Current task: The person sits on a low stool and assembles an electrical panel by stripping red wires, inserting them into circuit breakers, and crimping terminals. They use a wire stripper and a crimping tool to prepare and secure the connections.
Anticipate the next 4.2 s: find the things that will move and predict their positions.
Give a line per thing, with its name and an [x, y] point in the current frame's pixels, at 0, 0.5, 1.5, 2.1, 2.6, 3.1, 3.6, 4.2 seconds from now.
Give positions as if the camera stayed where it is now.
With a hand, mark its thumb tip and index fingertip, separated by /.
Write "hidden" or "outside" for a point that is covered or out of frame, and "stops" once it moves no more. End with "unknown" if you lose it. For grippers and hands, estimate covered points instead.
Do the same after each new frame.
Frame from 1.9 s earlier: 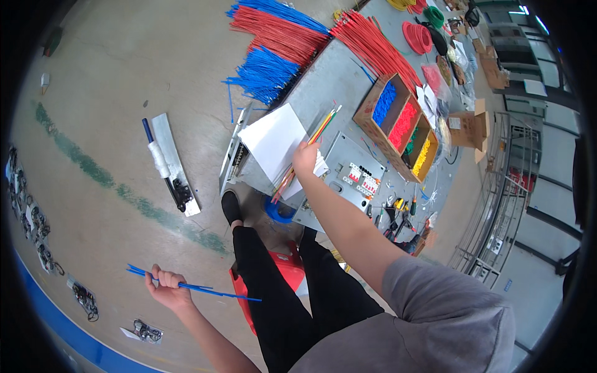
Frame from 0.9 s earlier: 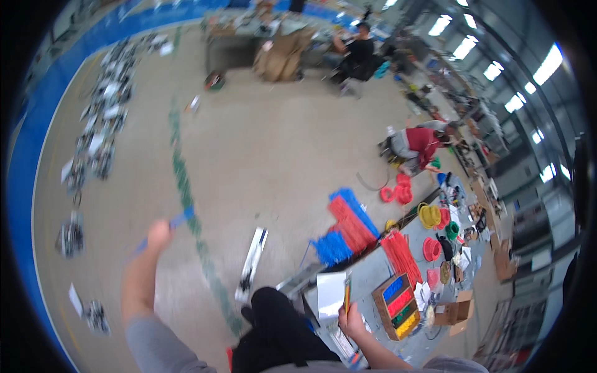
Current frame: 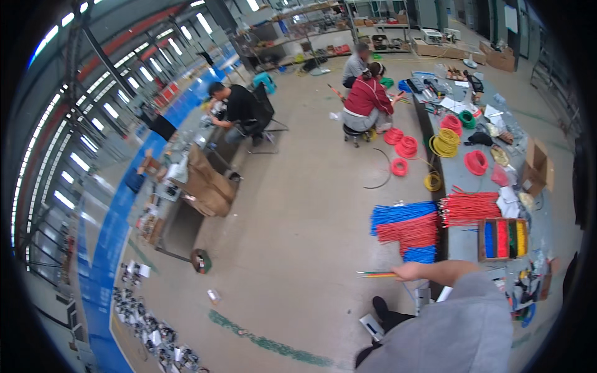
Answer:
bundle of blue wires: hidden hidden [237, 142] [272, 80] [279, 62] [283, 68] [305, 89] [309, 94]
bundle of red, yellow and green wires: [386, 274] [319, 231] [284, 128] [303, 97] [308, 73] [315, 77] [323, 89] [325, 92]
left hand: [288, 348]/[290, 355] [245, 299]/[247, 308] [236, 143]/[234, 148] [272, 80]/[271, 83] [282, 60]/[279, 63] [286, 67]/[285, 68] [305, 89]/[304, 90] [312, 94]/[311, 95]
right hand: [394, 281]/[394, 274] [326, 241]/[332, 237] [286, 137]/[291, 136] [303, 104]/[307, 105] [308, 78]/[312, 78] [316, 82]/[319, 82] [324, 94]/[327, 94] [328, 97]/[329, 96]

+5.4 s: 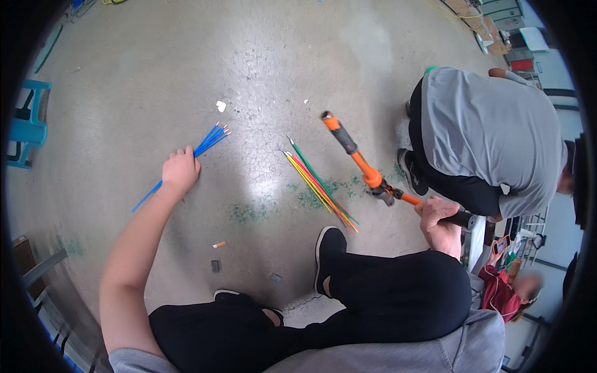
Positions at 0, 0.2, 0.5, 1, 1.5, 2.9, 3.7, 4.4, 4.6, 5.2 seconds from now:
bundle of blue wires: [185, 161] [193, 151] [181, 165] stops
orange hydraulic crimping tool: [375, 181] [344, 163] [274, 168] [243, 195] [267, 195] [267, 184] [281, 180] [292, 174] [290, 174] [277, 181]
small steel crimping die: hidden hidden hidden hidden hidden hidden [247, 139] [258, 128] [257, 129] [240, 144]
small steel crimping die: hidden hidden hidden hidden hidden hidden [251, 146] [262, 135] [261, 135] [244, 151]
left hand: [195, 160]/[188, 156] [193, 149]/[181, 143] [235, 232]/[238, 240] [245, 271]/[236, 274] [224, 199]/[222, 201] [270, 212]/[281, 235] [225, 238]/[221, 230] [219, 245]/[220, 240] [217, 242]/[218, 238] [247, 243]/[243, 241]
right hand: [440, 195]/[441, 203] [428, 183]/[441, 197] [336, 176]/[350, 182] [238, 248]/[245, 253] [291, 236]/[303, 235] [304, 160]/[311, 161] [347, 196]/[356, 200] [360, 175]/[364, 176] [359, 176]/[364, 176] [336, 211]/[339, 208]

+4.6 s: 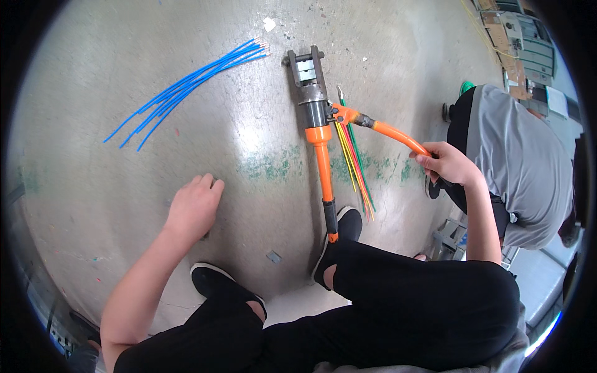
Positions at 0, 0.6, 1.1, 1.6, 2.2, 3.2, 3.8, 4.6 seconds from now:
orange hydraulic crimping tool: [318, 134] [312, 139] [311, 146] [277, 184] [255, 174] [263, 189] [271, 178] [273, 176]
dark steel retaining pin: [304, 58] [296, 60] hidden hidden hidden [127, 155] stops
small steel crimping die: [305, 66] [295, 70] hidden hidden hidden hidden hidden [160, 167]
left hand: [211, 201]/[212, 196] [256, 209]/[250, 206] [256, 186]/[248, 183] [205, 127]/[195, 93] [180, 173]/[171, 165] [168, 176]/[155, 159] [221, 170]/[209, 162] [161, 174]/[157, 165]
right hand: [416, 158]/[414, 160] [400, 192]/[398, 190] [379, 202]/[369, 189] [367, 232]/[358, 219] [355, 199]/[348, 182] [367, 176]/[346, 169] [365, 137]/[347, 129] [367, 128]/[344, 122]

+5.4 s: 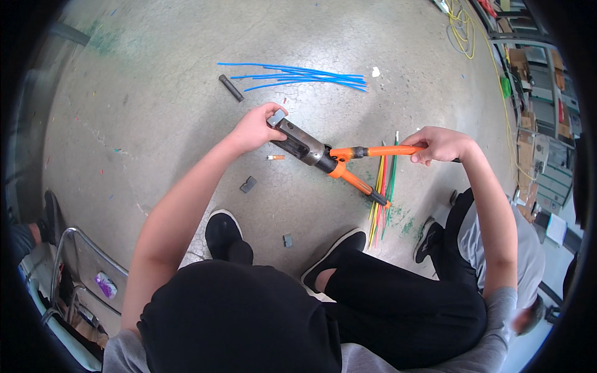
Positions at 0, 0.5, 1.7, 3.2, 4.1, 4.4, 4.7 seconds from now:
small steel crimping die: [276, 117] [273, 118] [292, 119] [273, 125] [264, 122] stops
left hand: [284, 137]/[287, 115] [272, 124]/[279, 116] [269, 130]/[271, 122] [271, 134]/[270, 124] [283, 142]/[287, 137] stops

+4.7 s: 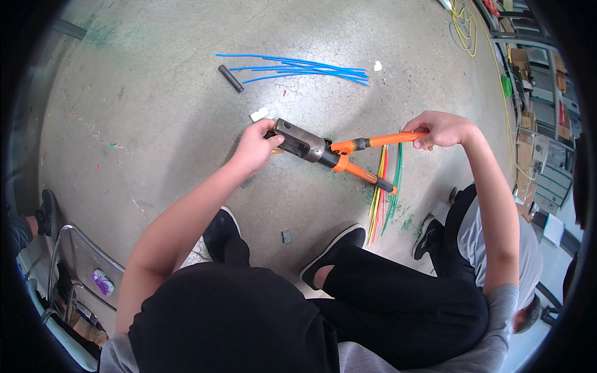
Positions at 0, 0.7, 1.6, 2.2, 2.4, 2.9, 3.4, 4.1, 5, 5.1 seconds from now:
small steel crimping die: [259, 115] [259, 115] [259, 115] [263, 118] [265, 119] [267, 124] [276, 130] [252, 116] stops
small steel crimping die: hidden hidden hidden hidden hidden hidden hidden hidden [261, 134] [248, 128]
left hand: [282, 138]/[283, 131] [285, 145]/[287, 138] [291, 170]/[288, 142] [266, 120]/[264, 107] [267, 119]/[264, 114] [264, 130]/[268, 116] [266, 135]/[271, 125] [288, 146]/[288, 95] [258, 140]/[266, 109] [249, 135]/[256, 113]

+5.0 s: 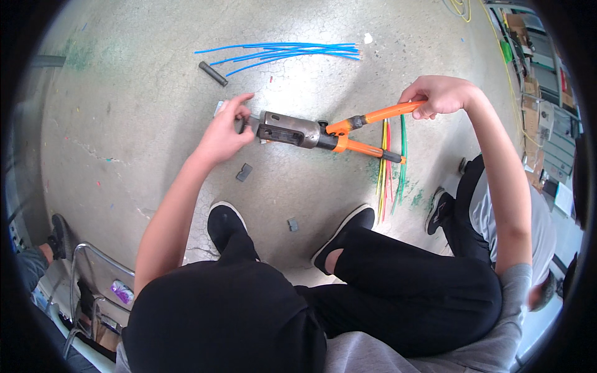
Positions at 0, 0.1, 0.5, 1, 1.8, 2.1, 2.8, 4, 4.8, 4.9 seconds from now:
small steel crimping die: [252, 124] [238, 120] [238, 118] [259, 122] hidden hidden hidden hidden hidden hidden
left hand: [250, 131]/[254, 98] [240, 127]/[244, 104] [241, 123]/[240, 109] [255, 129]/[259, 117] [267, 129]/[261, 101] [282, 133]/[271, 102] [220, 114]/[214, 100] [280, 135]/[273, 126] [232, 124]/[227, 107] [216, 96]/[217, 78]

